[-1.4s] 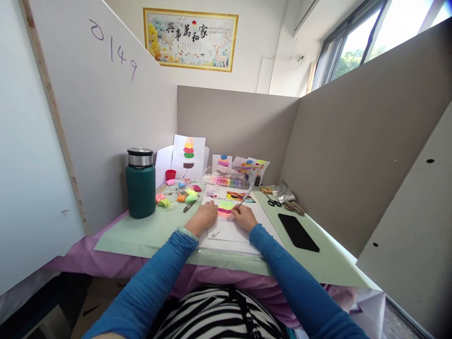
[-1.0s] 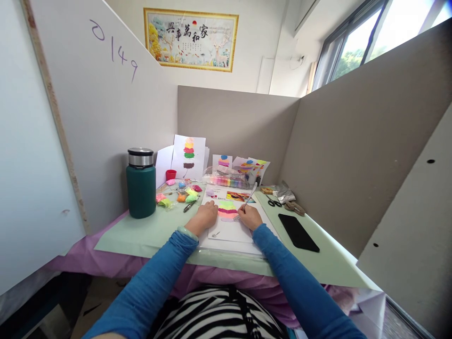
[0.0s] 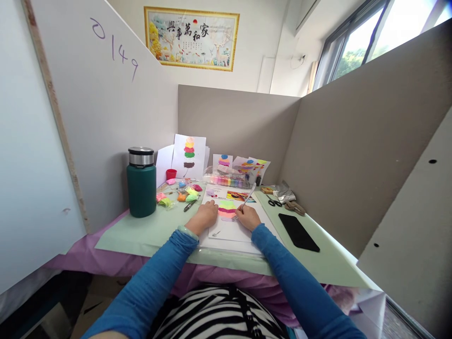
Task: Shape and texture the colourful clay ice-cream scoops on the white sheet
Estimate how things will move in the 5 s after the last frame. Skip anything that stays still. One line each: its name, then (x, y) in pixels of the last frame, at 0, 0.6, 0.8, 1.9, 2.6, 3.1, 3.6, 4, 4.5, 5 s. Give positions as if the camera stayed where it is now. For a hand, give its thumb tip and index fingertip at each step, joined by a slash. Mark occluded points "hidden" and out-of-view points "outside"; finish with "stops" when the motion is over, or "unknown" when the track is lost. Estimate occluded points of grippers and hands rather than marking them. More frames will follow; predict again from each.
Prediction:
right hand: (237, 211)/(236, 214) (234, 210)/(233, 213) (237, 211)/(236, 214) (235, 209)/(233, 211) (235, 209)/(233, 212) (238, 210)/(236, 212) (240, 210)/(238, 213) (242, 210)/(239, 212) (241, 209)/(240, 211) (238, 205)/(234, 203)

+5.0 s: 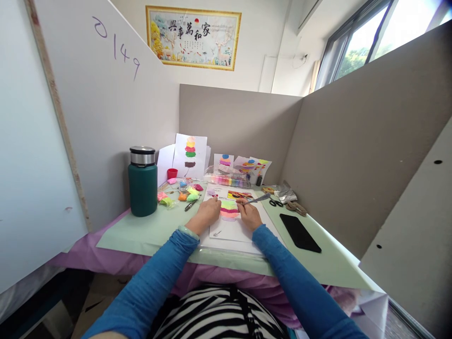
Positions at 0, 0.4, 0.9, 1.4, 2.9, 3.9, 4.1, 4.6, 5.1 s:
metal clay sculpting tool: (253, 201) (251, 203) (238, 199) (214, 200) (209, 198) (208, 196) (213, 201) (209, 199) (213, 200)
left hand: (219, 206)/(219, 207) (232, 211)/(233, 206) (228, 209)/(228, 211) (222, 208)/(224, 207) (222, 210)/(223, 210) (221, 209)/(222, 210) (224, 213)/(223, 215) (215, 211)/(217, 211) (222, 213)/(222, 214)
right hand: (239, 204)/(235, 203) (234, 207)/(231, 204) (233, 204)/(230, 206) (244, 210)/(244, 209) (242, 213)/(243, 213) stops

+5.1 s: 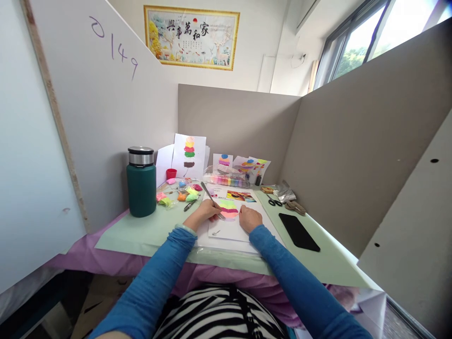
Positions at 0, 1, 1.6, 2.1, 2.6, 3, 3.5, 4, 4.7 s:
left hand: (222, 213)/(221, 214) (217, 211)/(218, 211) stops

